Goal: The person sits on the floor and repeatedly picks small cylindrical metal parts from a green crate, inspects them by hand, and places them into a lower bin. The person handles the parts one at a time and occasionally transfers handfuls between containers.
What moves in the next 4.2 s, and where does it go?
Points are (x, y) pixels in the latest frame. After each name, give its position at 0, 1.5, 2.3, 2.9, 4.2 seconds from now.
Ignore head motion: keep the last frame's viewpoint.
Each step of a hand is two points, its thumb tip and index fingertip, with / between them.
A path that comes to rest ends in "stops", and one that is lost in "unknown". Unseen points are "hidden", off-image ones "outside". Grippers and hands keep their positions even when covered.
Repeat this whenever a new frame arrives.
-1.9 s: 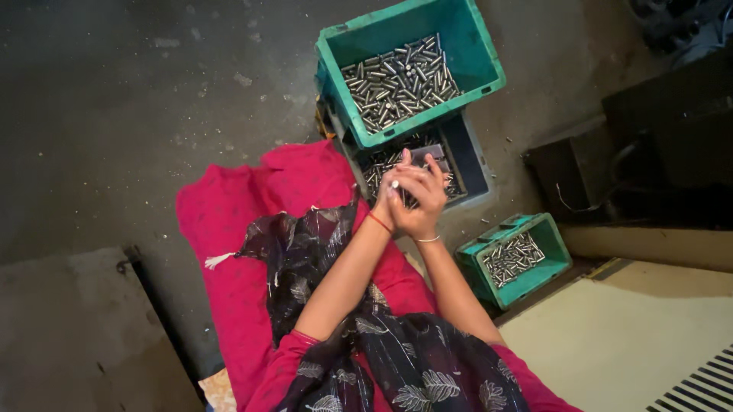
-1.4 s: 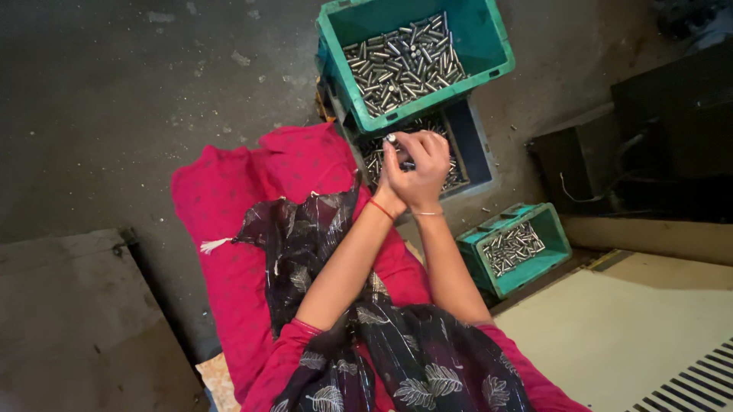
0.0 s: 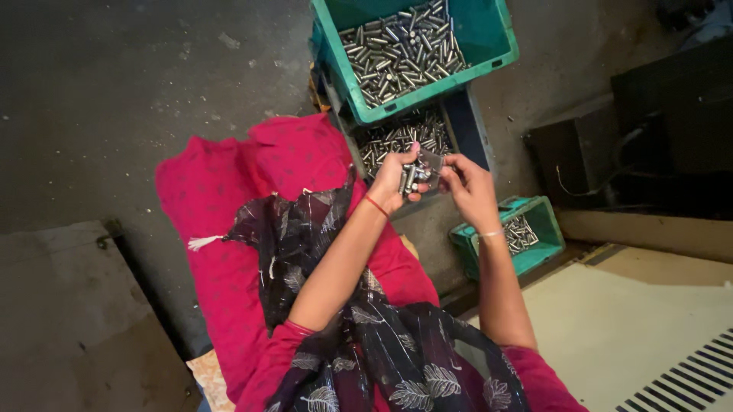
right hand: (442, 169)/(440, 165) (462, 169)/(456, 161) (451, 182)/(448, 176) (436, 181)/(449, 154) (442, 174)/(440, 168)

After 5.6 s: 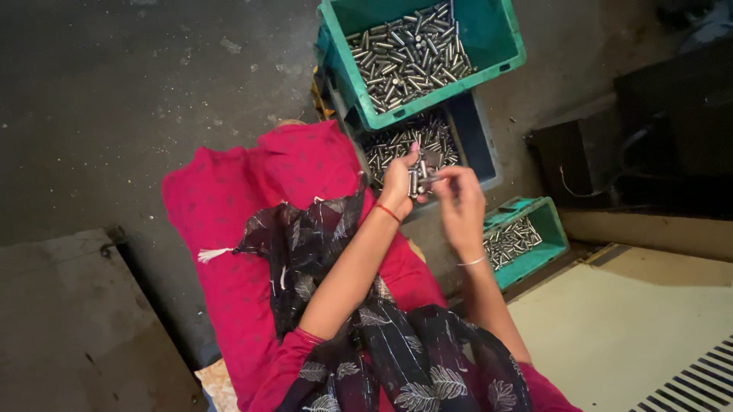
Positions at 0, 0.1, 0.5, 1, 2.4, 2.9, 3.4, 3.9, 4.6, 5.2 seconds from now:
cylindrical metal pin: (433, 180) (456, 175) (447, 174) (459, 178) hidden hidden hidden hidden hidden hidden
cylindrical metal pin: hidden hidden hidden hidden (448, 178) (464, 193) (447, 177) hidden hidden hidden
left hand: (414, 152)/(424, 161) (414, 144)/(424, 165) (419, 148)/(428, 166) (415, 142)/(425, 163) (426, 149)/(432, 170) (415, 141)/(425, 161) (429, 149)/(436, 173) (411, 142)/(424, 161) (423, 147)/(433, 168) (414, 140)/(422, 162)
right hand: (440, 179)/(443, 173) (463, 171)/(459, 166) (453, 176)/(451, 166) (456, 180)/(454, 174) (452, 179)/(450, 173) (462, 188)/(458, 184) (447, 181)/(444, 174) (436, 198)/(445, 171) (448, 180)/(447, 172) (459, 183)/(454, 176)

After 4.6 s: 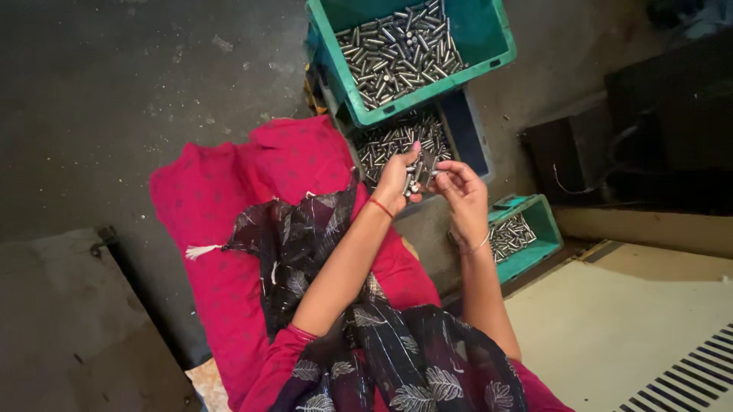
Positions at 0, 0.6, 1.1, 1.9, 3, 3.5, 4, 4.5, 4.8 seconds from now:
flat metal gauge plate: (428, 166) (418, 159) (424, 152) (434, 143) (432, 147) (433, 154) (440, 163) (432, 157) (424, 154)
handful of metal pins: (412, 180) (408, 177) (413, 163) (421, 169) (420, 161) (418, 173) (426, 177) (418, 174) (414, 172)
left hand: (415, 144)/(425, 164) (406, 137)/(415, 159) (397, 134)/(414, 142) (417, 134)/(429, 155) (421, 129)/(429, 147) (421, 138)/(425, 156) (433, 140)/(434, 160) (420, 136)/(426, 152) (414, 136)/(419, 149)
right hand: (440, 176)/(438, 168) (451, 178)/(446, 172) (432, 181)/(440, 169) (430, 182)/(434, 156) (462, 174)/(460, 164) (445, 168)/(452, 158) (451, 173)/(449, 165) (431, 182)/(438, 157) (443, 180)/(451, 172)

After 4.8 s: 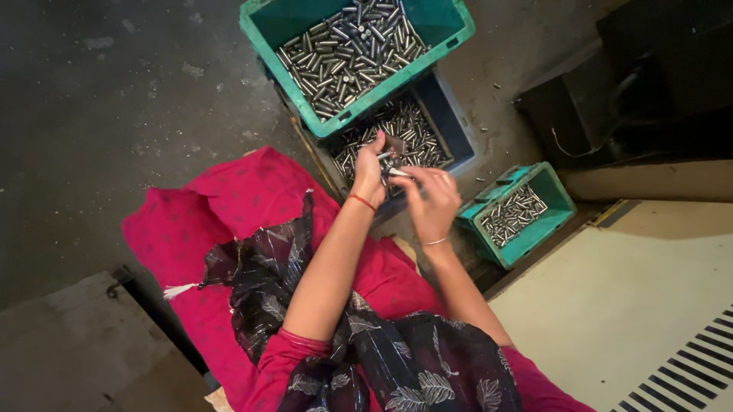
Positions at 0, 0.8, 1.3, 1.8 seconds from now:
flat metal gauge plate: (394, 147) (397, 145) (422, 178) (406, 147)
handful of metal pins: (386, 167) (385, 164) (405, 191) (396, 166)
cylindrical metal pin: (399, 173) (420, 169) (426, 163) (432, 155)
left hand: (380, 129)/(388, 142) (385, 123)/(396, 145) (429, 161)/(429, 175) (397, 123)/(406, 147)
right hand: (402, 177)/(408, 169) (421, 175)/(420, 166) (432, 163)/(413, 159) (438, 157)/(436, 146)

